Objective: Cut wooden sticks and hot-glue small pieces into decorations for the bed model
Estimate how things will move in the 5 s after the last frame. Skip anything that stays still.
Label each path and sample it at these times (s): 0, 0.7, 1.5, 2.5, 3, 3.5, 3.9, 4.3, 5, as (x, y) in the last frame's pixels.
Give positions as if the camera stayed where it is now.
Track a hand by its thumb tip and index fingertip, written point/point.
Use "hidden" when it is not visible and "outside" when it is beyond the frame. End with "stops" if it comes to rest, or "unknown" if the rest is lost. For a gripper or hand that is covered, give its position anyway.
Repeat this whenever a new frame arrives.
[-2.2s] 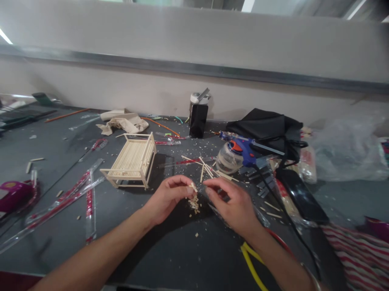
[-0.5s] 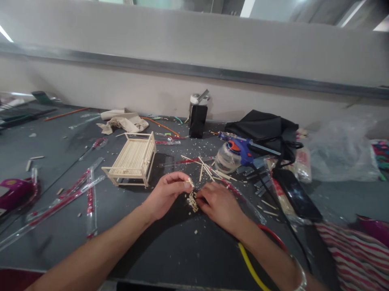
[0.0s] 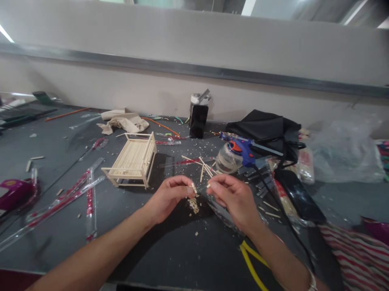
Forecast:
tiny cut wooden piece: hidden hidden (207, 184) (202, 193) (201, 193) (201, 193) (201, 193) (201, 193) hidden
right hand: (211, 183)/(209, 186) (201, 195)/(199, 200) (209, 185)/(208, 180) (203, 193)/(203, 192) (202, 193)/(203, 192) (202, 194)/(203, 193) (202, 193)/(203, 193) (201, 193)/(203, 194) (201, 195)/(203, 190)

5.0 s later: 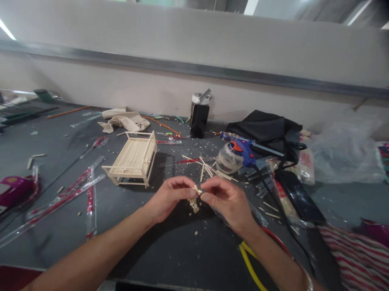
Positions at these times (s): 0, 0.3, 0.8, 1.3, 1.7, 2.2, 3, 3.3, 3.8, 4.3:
small wooden flower decoration: (198, 191) (196, 189) (198, 190) (198, 191) (194, 187) (188, 178) (196, 193) (196, 196) (197, 198) (197, 199)
tiny cut wooden piece: hidden hidden hidden hidden hidden hidden (207, 183) (203, 192) (200, 197) (199, 198)
left hand: (198, 193)/(196, 190) (197, 191)/(195, 189) (198, 193)/(197, 191) (197, 193)/(196, 191) (194, 190)/(193, 187) (187, 180)/(186, 179) (196, 193)/(195, 192) (198, 197)/(196, 196) (198, 199)/(197, 197) (198, 202)/(197, 198)
right hand: (201, 194)/(203, 190) (202, 192)/(202, 191) (201, 192)/(201, 194) (200, 193)/(201, 195) (203, 189)/(203, 190) (198, 194)/(195, 195) (209, 185)/(206, 178) (203, 193)/(203, 191) (199, 197)/(200, 195) (199, 200)/(200, 198)

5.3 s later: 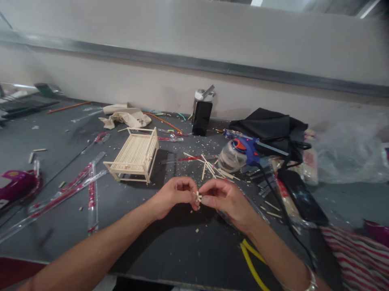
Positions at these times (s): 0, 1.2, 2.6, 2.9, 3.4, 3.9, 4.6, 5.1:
small wooden flower decoration: (198, 197) (201, 191) (202, 186) stops
left hand: (200, 200)/(198, 197) (202, 193)/(200, 193) (202, 191)/(202, 186) (202, 189)/(200, 188) (202, 188)/(200, 189) (199, 183)/(201, 186) (198, 182)/(199, 176) (199, 186)/(197, 170)
right hand: (200, 200)/(201, 194) (204, 189)/(203, 192) (204, 188)/(204, 191) (204, 188)/(204, 192) (203, 189)/(202, 190) (205, 186)/(204, 187) (206, 188)/(205, 191) (202, 190)/(203, 191)

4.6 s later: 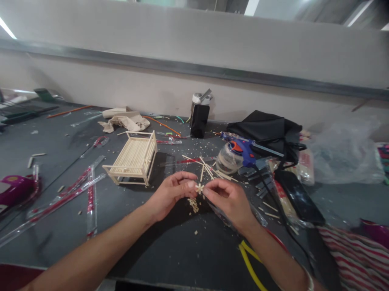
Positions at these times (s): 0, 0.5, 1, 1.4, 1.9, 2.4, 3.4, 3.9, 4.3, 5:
small wooden flower decoration: (199, 188) (197, 187) (199, 188) (190, 179) (193, 177) (206, 188) (218, 204) (221, 202) (220, 209) (217, 216)
left hand: (195, 184)/(196, 179) (197, 189)/(195, 173) (199, 192)/(197, 174) (189, 177)/(191, 169) (184, 172)/(192, 170) (186, 176)/(198, 171) (217, 213)/(213, 226) (192, 205)/(188, 217) (218, 214)/(218, 203) (214, 219)/(213, 215)
right hand: (203, 190)/(203, 194) (200, 192)/(201, 193) (202, 191)/(202, 195) (204, 193)/(205, 197) (204, 190)/(201, 187) (205, 191)/(203, 182) (226, 200)/(215, 200) (228, 196)/(216, 199) (226, 204)/(218, 216) (219, 223)/(214, 218)

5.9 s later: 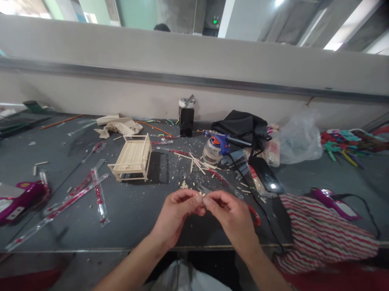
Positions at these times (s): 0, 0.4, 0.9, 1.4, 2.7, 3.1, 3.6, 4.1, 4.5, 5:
small wooden flower decoration: (202, 195) (201, 196) (203, 198) (203, 197) (206, 187) (200, 189) (199, 192) (198, 192) (198, 188) (196, 190)
left hand: (203, 197)/(202, 199) (200, 197)/(201, 198) (203, 200)/(203, 201) (203, 199)/(203, 201) (177, 192)/(175, 201) (179, 184)/(181, 196) (199, 188)/(196, 199) (197, 188)/(196, 195) (182, 178)/(194, 190) (194, 189)/(193, 197)
right hand: (204, 198)/(203, 203) (207, 200)/(205, 190) (205, 200)/(203, 199) (205, 200)/(203, 199) (211, 186)/(211, 195) (206, 187)/(206, 196) (202, 190)/(203, 196) (202, 189)/(202, 195) (206, 190)/(202, 192) (203, 196)/(202, 189)

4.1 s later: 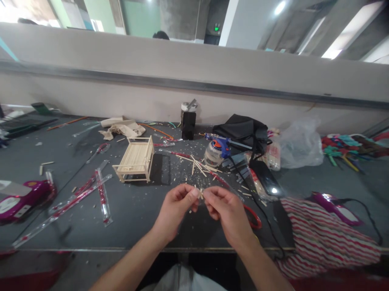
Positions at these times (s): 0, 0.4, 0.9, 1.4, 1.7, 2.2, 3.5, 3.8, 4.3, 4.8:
left hand: (199, 189)/(198, 196) (185, 179)/(196, 191) (196, 190)/(195, 197) (197, 192)/(199, 201) (199, 192)/(201, 198) (202, 196)/(205, 199) (200, 193)/(200, 200) (202, 194)/(202, 200) (199, 191)/(201, 195) (195, 190)/(201, 191)
right hand: (204, 190)/(204, 196) (208, 191)/(204, 193) (205, 197)/(204, 190) (205, 198)/(203, 192) (204, 200)/(204, 195) (208, 198)/(206, 199) (203, 199)/(203, 203) (204, 198)/(203, 204) (204, 198)/(202, 198) (207, 196)/(203, 197)

